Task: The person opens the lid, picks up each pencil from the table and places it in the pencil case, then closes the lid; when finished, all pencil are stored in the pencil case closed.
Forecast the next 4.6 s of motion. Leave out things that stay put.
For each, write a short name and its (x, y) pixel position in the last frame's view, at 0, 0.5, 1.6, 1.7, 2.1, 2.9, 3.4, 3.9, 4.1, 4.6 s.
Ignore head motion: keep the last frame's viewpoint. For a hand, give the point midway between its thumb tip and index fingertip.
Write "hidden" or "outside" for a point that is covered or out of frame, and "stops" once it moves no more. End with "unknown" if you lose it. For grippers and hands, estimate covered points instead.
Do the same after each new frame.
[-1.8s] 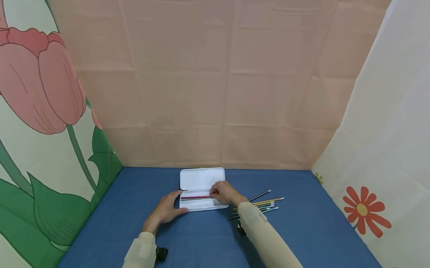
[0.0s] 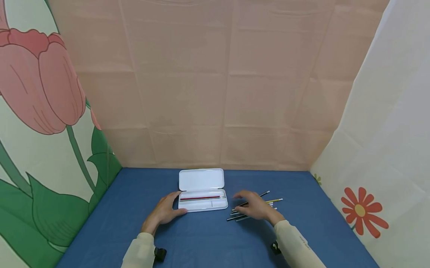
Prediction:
light blue pencil: (245, 218) (245, 218) (245, 218) (257, 218) (257, 221) (257, 223) (254, 214) (245, 205) (239, 203) (228, 197)
right hand: (232, 204) (248, 208) (263, 215) (263, 216) (263, 219) (263, 220) (261, 212) (252, 205) (247, 203) (236, 197)

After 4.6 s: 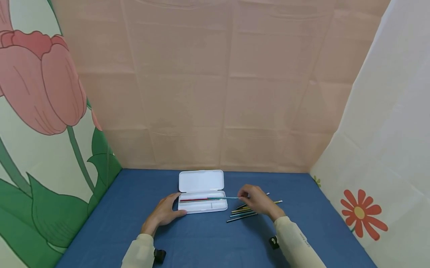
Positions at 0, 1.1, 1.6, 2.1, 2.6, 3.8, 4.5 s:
light blue pencil: (228, 198) (208, 193) (203, 194) (201, 196) stops
right hand: (236, 199) (215, 194) (209, 194) (208, 196) (207, 197) (210, 196) (222, 200)

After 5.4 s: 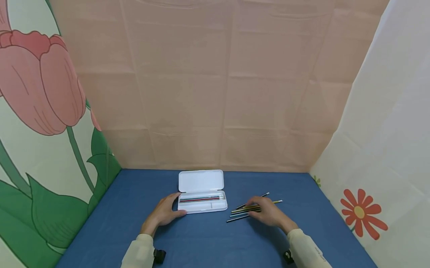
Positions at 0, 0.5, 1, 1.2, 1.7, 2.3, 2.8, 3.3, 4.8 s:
black striped pencil: (246, 217) (246, 217) (246, 217) (246, 217) (246, 217) (247, 218) (247, 219) (247, 216) (227, 199)
right hand: (244, 210) (250, 212) (253, 213) (254, 214) (254, 215) (255, 217) (256, 218) (256, 215) (237, 200)

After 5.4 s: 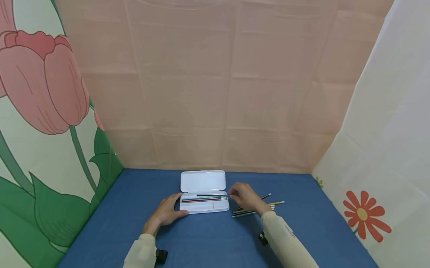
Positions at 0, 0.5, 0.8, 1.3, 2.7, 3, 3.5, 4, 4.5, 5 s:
black striped pencil: (218, 196) (211, 194) (207, 195) (204, 196) stops
right hand: (227, 196) (220, 194) (215, 194) (212, 194) (211, 196) (212, 196) (218, 197) (228, 201) (241, 205) (253, 210)

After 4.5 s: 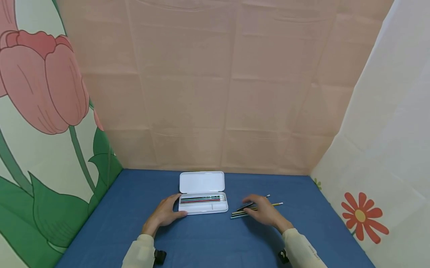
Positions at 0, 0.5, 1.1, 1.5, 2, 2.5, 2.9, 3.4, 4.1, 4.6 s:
light blue pencil: (246, 216) (246, 216) (252, 216) (252, 218) (253, 220) (252, 214) (245, 209) (236, 204) (220, 196) (210, 195)
right hand: (240, 206) (252, 212) (254, 215) (254, 219) (255, 220) (254, 215) (248, 210) (240, 204) (224, 197) (214, 196)

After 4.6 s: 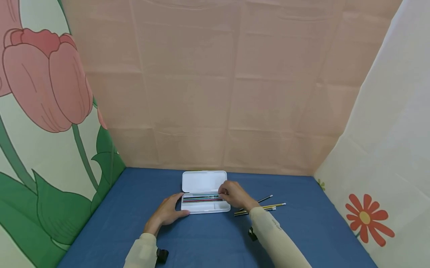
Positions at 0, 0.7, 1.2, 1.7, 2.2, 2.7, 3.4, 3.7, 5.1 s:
light blue pencil: (212, 195) (206, 194) stops
right hand: (216, 196) (211, 196) (206, 195) (206, 196) (207, 195) (211, 196) (224, 200) (233, 203) (257, 215)

